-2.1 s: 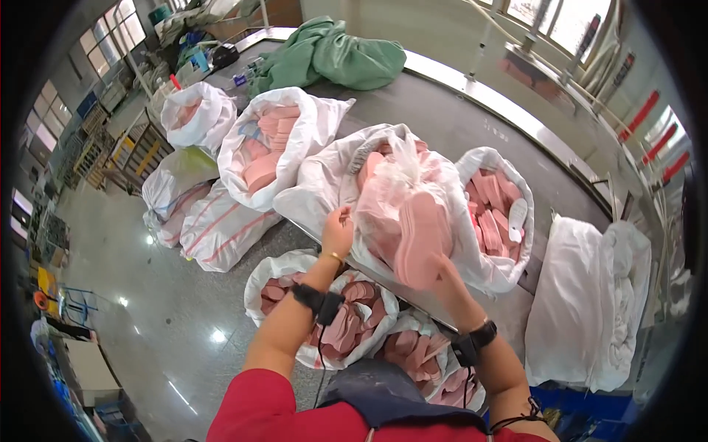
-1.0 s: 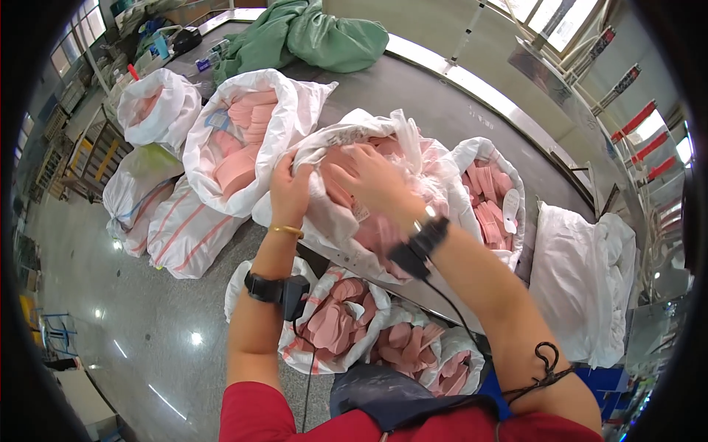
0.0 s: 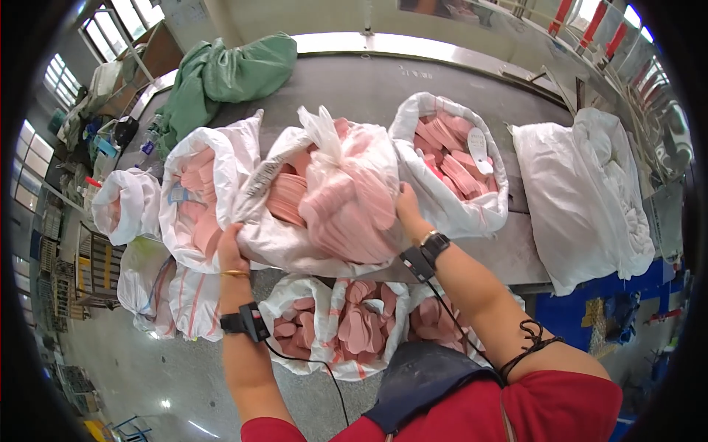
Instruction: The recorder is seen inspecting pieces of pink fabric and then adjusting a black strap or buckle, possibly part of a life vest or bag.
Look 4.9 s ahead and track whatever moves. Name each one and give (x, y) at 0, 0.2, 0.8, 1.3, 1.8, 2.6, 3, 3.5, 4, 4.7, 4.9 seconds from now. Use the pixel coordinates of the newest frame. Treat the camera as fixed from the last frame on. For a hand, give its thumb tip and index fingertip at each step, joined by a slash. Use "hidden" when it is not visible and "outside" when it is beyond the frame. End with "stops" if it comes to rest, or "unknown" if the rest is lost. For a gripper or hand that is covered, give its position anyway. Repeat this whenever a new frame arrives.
white woven sack with black writing: (319, 199) (320, 196) (291, 199) (304, 165) (308, 183) (307, 191) (307, 191) (307, 191) (307, 191) hidden hidden
left hand: (238, 222)/(243, 217) (251, 219)/(259, 216) (196, 197)/(209, 191) (185, 155)/(195, 155) (205, 219)/(214, 209) (323, 361)/(330, 355) outside outside outside unknown
right hand: (388, 190)/(385, 189) (387, 166)/(385, 165) (366, 161)/(365, 160) (392, 68)/(388, 68) (418, 198)/(425, 179) (444, 286)/(453, 256) (512, 341)/(507, 333) outside outside unknown

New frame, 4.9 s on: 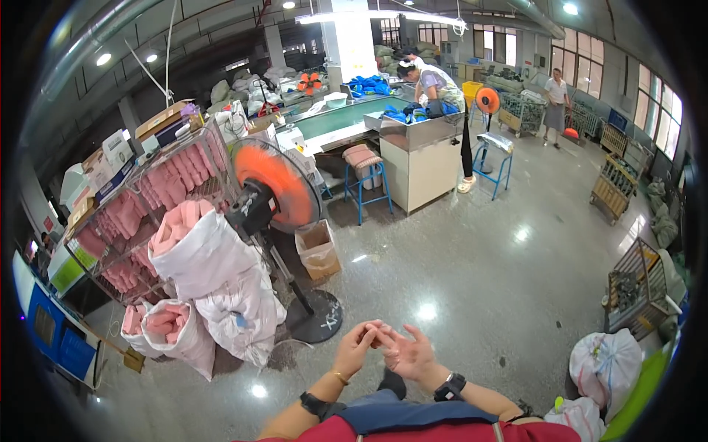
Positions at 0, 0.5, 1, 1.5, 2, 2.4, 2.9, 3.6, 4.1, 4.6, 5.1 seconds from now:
strip of white finger tape: hidden hidden (348, 168) (317, 179) (308, 186) hidden hidden hidden (305, 181) (308, 177) (310, 173)
left hand: (375, 330)/(381, 323) (375, 203)/(379, 210) (333, 187)/(337, 191) (308, 191)/(307, 193) (301, 197)/(306, 199) (309, 197)/(308, 202) (299, 203)/(300, 207) (297, 211)/(301, 213) (305, 182)/(303, 184) (307, 168)/(306, 169) (314, 172)/(312, 172)
right hand: (407, 326)/(382, 326) (388, 201)/(377, 201) (353, 164)/(345, 171) (319, 173)/(315, 181) (309, 182)/(308, 190) (305, 181)/(304, 190) (317, 187)/(313, 189) (323, 189)/(319, 193) (315, 178)/(304, 179) (316, 172)/(309, 173) (318, 172)/(316, 173)

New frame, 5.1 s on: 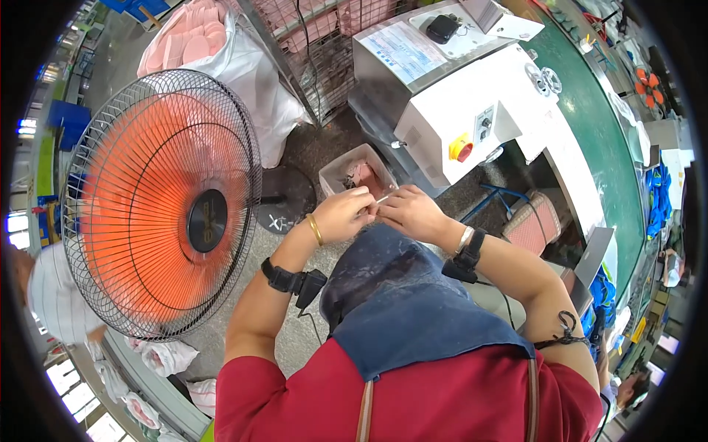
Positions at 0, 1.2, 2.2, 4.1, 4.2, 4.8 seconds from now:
strip of white finger tape: (376, 202) (369, 188) (370, 187) (359, 177) (359, 177) hidden
left hand: (372, 218)/(371, 212) (364, 198)/(365, 211) (345, 227)/(344, 244) (350, 180)/(349, 178) (349, 180)/(347, 178) (343, 187)/(334, 194)
right hand: (385, 222)/(384, 215) (382, 194)/(367, 187) (392, 150)/(381, 155) (424, 285)/(420, 287) (424, 285)/(420, 288) (420, 298)/(415, 298)

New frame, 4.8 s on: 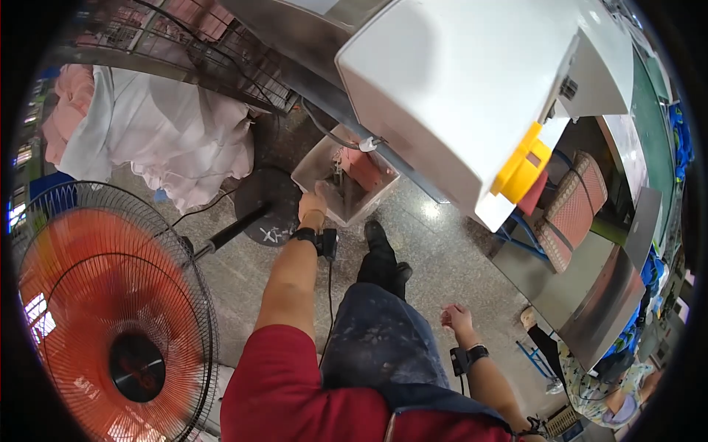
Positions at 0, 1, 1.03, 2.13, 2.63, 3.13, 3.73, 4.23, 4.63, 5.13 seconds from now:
tan waste bin with plastic liner: (345, 176) (418, 266) (423, 269) (449, 242) (455, 242) (462, 247) (459, 244) (460, 248) stops
left hand: (326, 189)/(318, 198) (392, 296)/(383, 298) (398, 300)/(388, 301) (292, 137)/(284, 128) (288, 131)/(280, 125) (267, 129)/(261, 124) (324, 141)/(319, 131) (327, 131)/(330, 123) (360, 91)/(369, 82) (348, 94)/(356, 83)
right hand: (449, 307)/(443, 309) (422, 299)/(423, 293) (425, 302)/(425, 295) (456, 273)/(450, 266) (457, 274)/(457, 272) (462, 280)/(461, 278) (459, 278)/(458, 273) (462, 279)/(458, 273) stops

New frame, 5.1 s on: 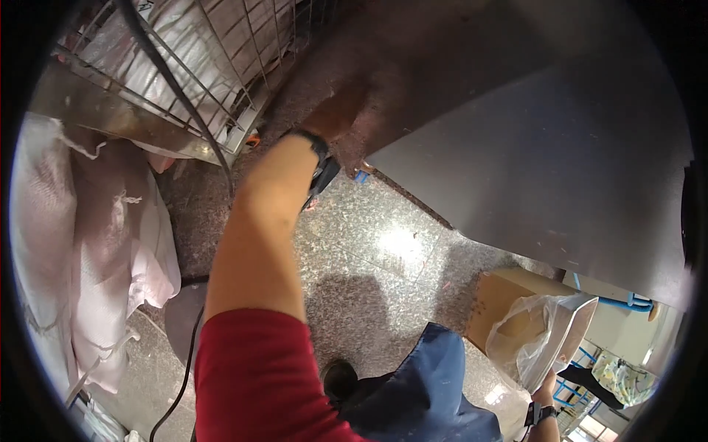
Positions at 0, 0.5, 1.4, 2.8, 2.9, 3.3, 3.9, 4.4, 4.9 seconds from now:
tan waste bin with plastic liner: (531, 329) (529, 324) (526, 321) (531, 322) (532, 321) (518, 329) (514, 330) (512, 341) (519, 335)
translucent plastic scrap: hidden (317, 241) (391, 290) (391, 290) (391, 290) (396, 292) (376, 277) hidden hidden
clump of small pink scraps: hidden hidden (376, 252) (376, 252) (379, 259) (390, 285) hidden hidden hidden
left hand: (353, 109)/(368, 89) (308, 224)/(315, 201) (354, 216)/(349, 192) (426, 292)/(442, 279) (438, 292)/(450, 279) (385, 302)/(395, 277) (424, 290)/(431, 276) (469, 211)/(476, 185) (409, 293)/(422, 272)
right hand: (548, 365)/(538, 360) (541, 366)/(540, 357) (544, 362)/(539, 352) (540, 364)/(533, 357) (539, 364)/(532, 357) (537, 374)/(531, 370) (537, 368)/(532, 368) (531, 377)/(527, 375) (536, 366)/(528, 362)

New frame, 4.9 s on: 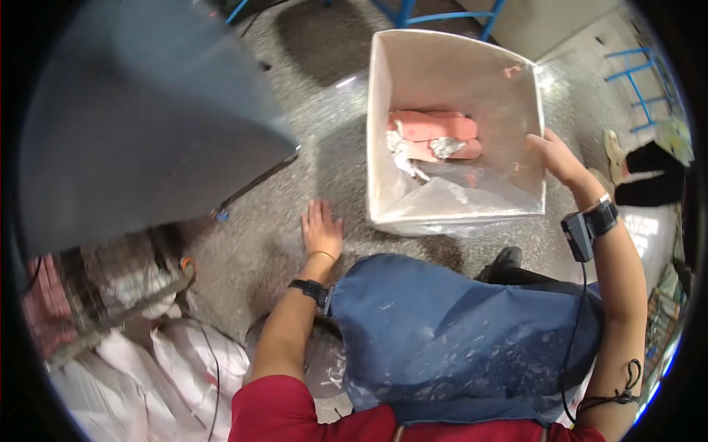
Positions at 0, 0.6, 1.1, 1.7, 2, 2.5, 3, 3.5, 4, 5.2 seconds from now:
tan waste bin with plastic liner: (454, 135) (444, 124) (444, 123) (446, 123) (441, 123) stops
translucent plastic scrap: hidden (307, 228) (303, 221) (293, 206) (284, 192) hidden hidden hidden hidden hidden
clump of small pink scraps: hidden (333, 213) (335, 214) (345, 214) (321, 239) (321, 239) (340, 218) (338, 208) (338, 219) (282, 191)
left hand: (339, 221)/(324, 200) (322, 237)/(292, 226) (340, 229)/(324, 195) (333, 220)/(338, 213) (280, 189)/(276, 180) (315, 197)/(308, 185) (342, 228)/(328, 209) (340, 202)/(334, 192) (346, 221)/(329, 201) (285, 190)/(280, 182)
right hand: (527, 135)/(519, 140) (524, 120)/(519, 125) (525, 121)/(522, 129) (525, 124)/(520, 133) (521, 120)/(513, 123) (519, 123)/(512, 127) (525, 124)/(521, 128) (530, 125)/(525, 128) (529, 126)/(525, 128) (520, 120)/(513, 124)

